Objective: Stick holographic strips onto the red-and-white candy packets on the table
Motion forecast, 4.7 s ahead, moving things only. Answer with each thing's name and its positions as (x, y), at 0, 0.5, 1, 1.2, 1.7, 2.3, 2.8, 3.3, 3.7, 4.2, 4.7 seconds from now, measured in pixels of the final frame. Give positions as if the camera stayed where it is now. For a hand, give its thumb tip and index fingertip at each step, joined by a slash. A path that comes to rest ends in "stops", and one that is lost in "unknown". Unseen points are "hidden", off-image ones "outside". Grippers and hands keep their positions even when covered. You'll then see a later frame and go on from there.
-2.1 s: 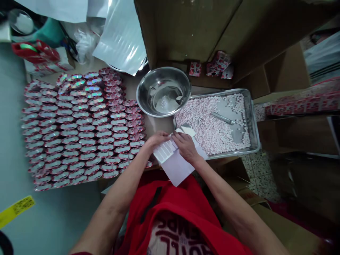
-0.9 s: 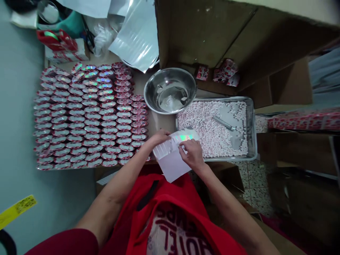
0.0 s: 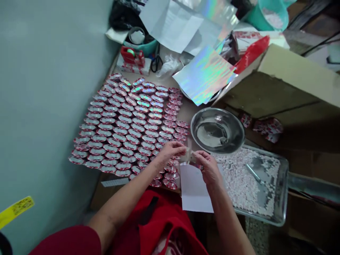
narrow holographic sticker sheet: (189, 164) (189, 164) (189, 164) (189, 164) (189, 164) (189, 164) (189, 164) (189, 164) (189, 164) (200, 171) (198, 177)
holographic strip: (189, 153) (170, 124) (170, 124) (170, 124) (169, 123) (168, 120) (168, 120) (168, 120) hidden hidden hidden
holographic strip: hidden hidden hidden hidden hidden (170, 127) (170, 118) (169, 118) (170, 120) (171, 123) (171, 123)
left hand: (187, 147)/(184, 149) (166, 122)/(166, 123) (165, 122)/(164, 122) (164, 121)/(164, 122) (164, 121)/(161, 118) (167, 124)/(166, 128) (165, 115)/(163, 116) (165, 115)/(159, 113) (176, 126)/(173, 125) (208, 166)/(205, 166) (217, 174)/(213, 174)
right hand: (194, 153)/(195, 156) (174, 124)/(175, 127) (174, 124)/(175, 126) (174, 124)/(174, 126) (175, 123)/(180, 125) (173, 120)/(179, 123) (175, 117)/(179, 114) (175, 116)/(182, 113) (191, 141)/(192, 150) (217, 172)/(217, 172) (215, 175)/(214, 165)

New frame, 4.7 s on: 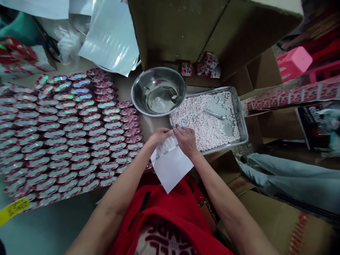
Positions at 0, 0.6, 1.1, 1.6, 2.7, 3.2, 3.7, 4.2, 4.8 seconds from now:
narrow holographic sticker sheet: (167, 146) (166, 148) (163, 147) (161, 149) (161, 139) hidden hidden hidden hidden
holographic strip: hidden hidden hidden hidden (167, 139) (118, 115) (96, 106) (103, 99) (105, 100)
left hand: (175, 134)/(173, 135) (171, 138)/(173, 139) (168, 138)/(170, 138) (164, 140)/(168, 139) (164, 132)/(168, 130) (105, 110)/(127, 123) (92, 106)/(99, 111) (96, 99)/(97, 101) (97, 100)/(97, 102)
right hand: (176, 135)/(172, 128) (177, 142)/(175, 141) (174, 146)/(174, 146) (169, 148)/(169, 148) (167, 142)/(167, 144) (118, 110)/(130, 116) (96, 102)/(107, 107) (108, 96)/(112, 99) (108, 97)/(113, 99)

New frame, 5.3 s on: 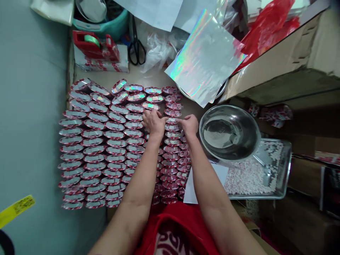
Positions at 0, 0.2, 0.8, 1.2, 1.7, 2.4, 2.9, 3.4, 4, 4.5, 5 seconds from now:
narrow holographic sticker sheet: hidden hidden hidden hidden hidden hidden hidden (207, 176) (198, 186) (196, 182) (195, 164)
holographic strip: hidden hidden (182, 132) (174, 127) (174, 113) stops
holographic strip: hidden hidden hidden hidden hidden hidden hidden hidden hidden (229, 185) (222, 169)
left hand: (166, 118)/(160, 117) (165, 118)/(161, 117) (185, 140)/(177, 135) (171, 129)/(167, 132) (166, 111)/(165, 113) (166, 109)/(158, 104) (195, 151)/(196, 146) (211, 177)/(212, 173) (236, 192)/(226, 188) (222, 182)/(219, 184) (209, 163)/(207, 160)
right hand: (177, 120)/(184, 119) (180, 121)/(183, 120) (186, 110)/(187, 118) (181, 121)/(188, 118) (179, 112)/(185, 112) (180, 114)/(185, 111) (225, 163)/(221, 172) (228, 185)/(227, 180) (233, 188)/(230, 178) (232, 196)/(228, 188) (237, 183)/(229, 171)

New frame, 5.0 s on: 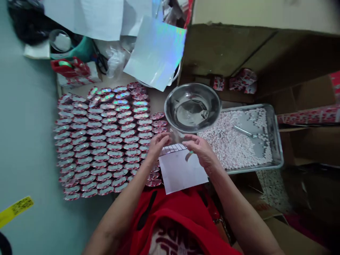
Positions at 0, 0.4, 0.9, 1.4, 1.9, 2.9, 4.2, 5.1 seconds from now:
holographic strip: (176, 137) (154, 127) (138, 107) (138, 97) (138, 97) (139, 98) (139, 98) hidden
holographic strip: (189, 155) hidden hidden hidden hidden (145, 105) (133, 90) (132, 90)
left hand: (169, 136)/(171, 135) (148, 123)/(153, 126) (132, 108)/(132, 110) (132, 97)/(132, 98) (131, 97)/(131, 98) (131, 96)/(128, 98) (129, 92)/(129, 94) (128, 94)/(128, 93)
right hand: (181, 142)/(182, 137) (155, 131)/(160, 131) (142, 105)/(145, 109) (142, 96)/(144, 97) (142, 96)/(145, 97) (144, 91)/(150, 96) (140, 88)/(140, 85) (140, 88)/(141, 84)

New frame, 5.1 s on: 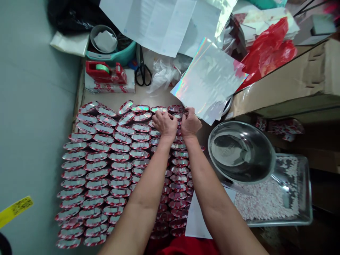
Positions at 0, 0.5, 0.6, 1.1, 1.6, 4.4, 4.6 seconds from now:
white backing paper: (208, 211) (208, 211) (208, 211) (208, 211) (219, 211) outside outside
holographic strip: (178, 116) (179, 117) (178, 117) (182, 118) (195, 124) hidden hidden
left hand: (171, 117)/(170, 117) (171, 117)/(168, 116) (171, 117)/(168, 116) (173, 116)/(169, 115) (204, 180)/(203, 174) (156, 43)/(139, 23) (167, 81)/(161, 82)
right hand: (186, 115)/(187, 109) (184, 119)/(187, 112) (183, 120)/(185, 115) (184, 122)/(188, 116) (245, 200)/(252, 193) (207, 123)/(204, 121) (213, 115)/(209, 117)

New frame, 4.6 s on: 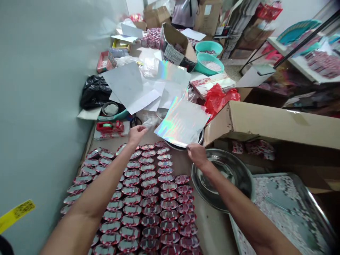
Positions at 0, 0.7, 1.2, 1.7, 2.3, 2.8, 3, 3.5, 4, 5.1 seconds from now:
large holographic sticker sheet: (182, 124) (150, 216) (152, 216) (156, 236) outside outside outside outside outside outside
holographic strip: hidden hidden hidden (170, 195) (187, 232) (194, 244) (195, 240) (197, 242) (197, 234) (183, 218)
left hand: (149, 129)/(146, 129) (164, 173)/(160, 161) (160, 173)/(157, 173) (168, 191)/(166, 194) (184, 232)/(179, 218) (190, 237)/(184, 235) (190, 233)/(188, 231) (190, 235)/(187, 236) (191, 240)/(191, 229) (180, 224)/(180, 218)
right hand: (189, 147)/(187, 149) outside (171, 173)/(169, 166) (173, 197)/(172, 192) (187, 233)/(187, 226) (196, 249)/(193, 235) (199, 246)/(195, 233) (200, 252)/(197, 238) (204, 239)/(206, 243) (189, 222)/(188, 227)

